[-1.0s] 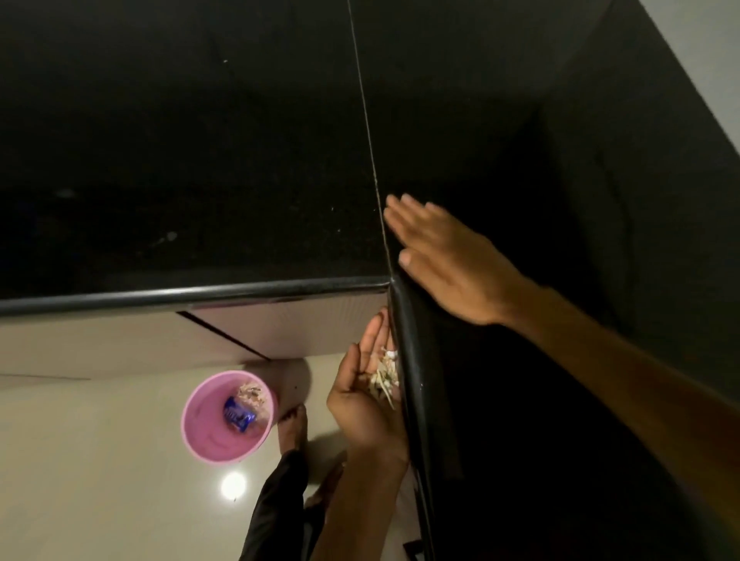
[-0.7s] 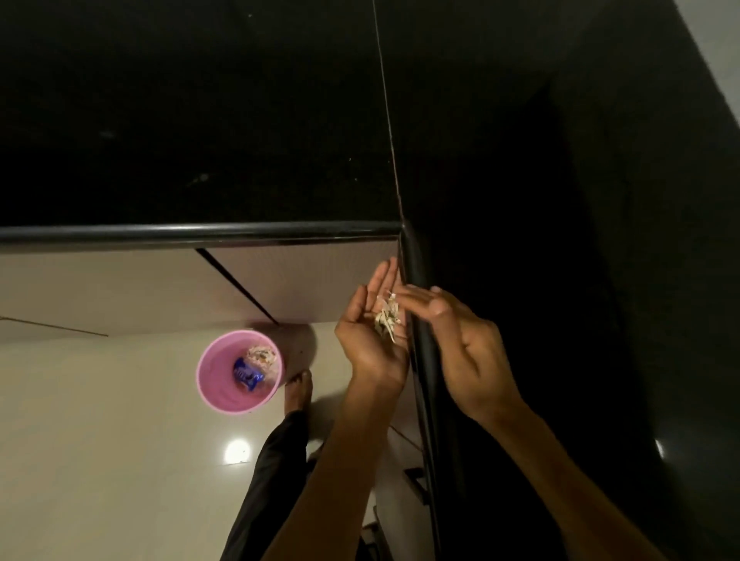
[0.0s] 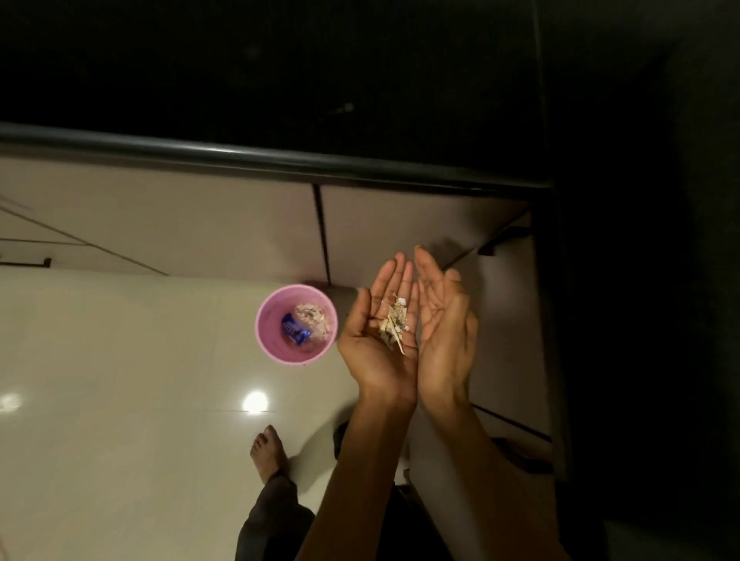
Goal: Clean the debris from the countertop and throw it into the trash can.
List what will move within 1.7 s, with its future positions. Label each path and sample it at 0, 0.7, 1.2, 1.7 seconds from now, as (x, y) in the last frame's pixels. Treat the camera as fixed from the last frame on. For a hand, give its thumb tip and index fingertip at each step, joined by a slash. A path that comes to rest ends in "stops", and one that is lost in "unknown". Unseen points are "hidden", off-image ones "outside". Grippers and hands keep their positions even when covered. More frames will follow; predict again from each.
small pile of pale scraps and sticks: (394, 324) (276, 364) hidden hidden
left hand: (367, 291)/(398, 265) (264, 344)/(284, 327) (278, 316)/(293, 315) (291, 332)/(297, 329)
right hand: (432, 275)/(404, 252) (293, 331)/(274, 328) (291, 314)/(284, 314) (301, 323)/(302, 331)

